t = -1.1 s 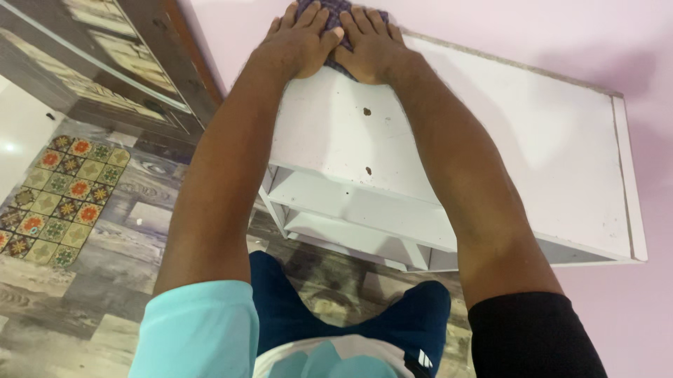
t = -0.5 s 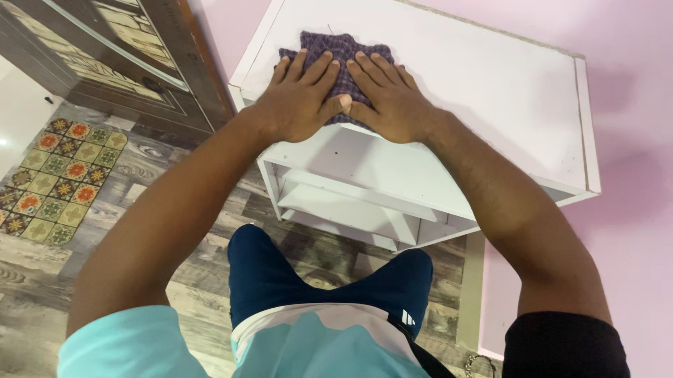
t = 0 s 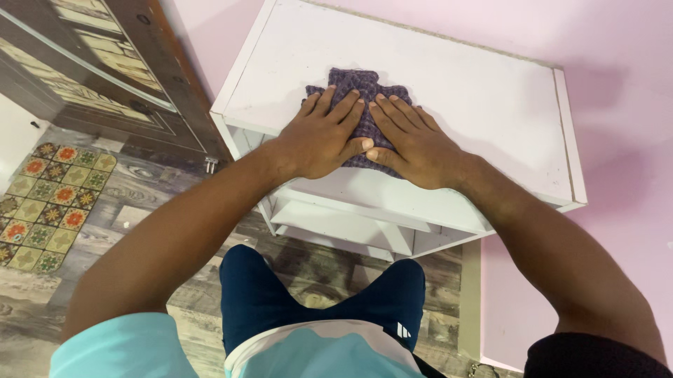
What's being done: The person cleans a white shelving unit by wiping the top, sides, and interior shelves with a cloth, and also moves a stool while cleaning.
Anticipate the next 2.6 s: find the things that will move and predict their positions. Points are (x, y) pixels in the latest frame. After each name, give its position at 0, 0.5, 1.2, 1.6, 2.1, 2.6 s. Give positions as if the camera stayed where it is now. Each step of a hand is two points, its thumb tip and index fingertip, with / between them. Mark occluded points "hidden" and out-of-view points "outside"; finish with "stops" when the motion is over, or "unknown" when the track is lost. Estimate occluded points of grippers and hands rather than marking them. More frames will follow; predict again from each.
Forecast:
purple checkered cloth: (363, 118) (378, 76) (325, 29) (336, 67) (395, 140) (482, 183)
left hand: (368, 143)/(358, 101) (381, 89)/(377, 58) (324, 35)/(317, 11) (333, 81)/(324, 49) (395, 167)/(387, 122) (474, 219)/(475, 177)
right hand: (371, 152)/(374, 106) (380, 98)/(390, 65) (330, 45)/(339, 17) (340, 91)/(347, 56) (401, 184)/(405, 135) (479, 230)/(497, 189)

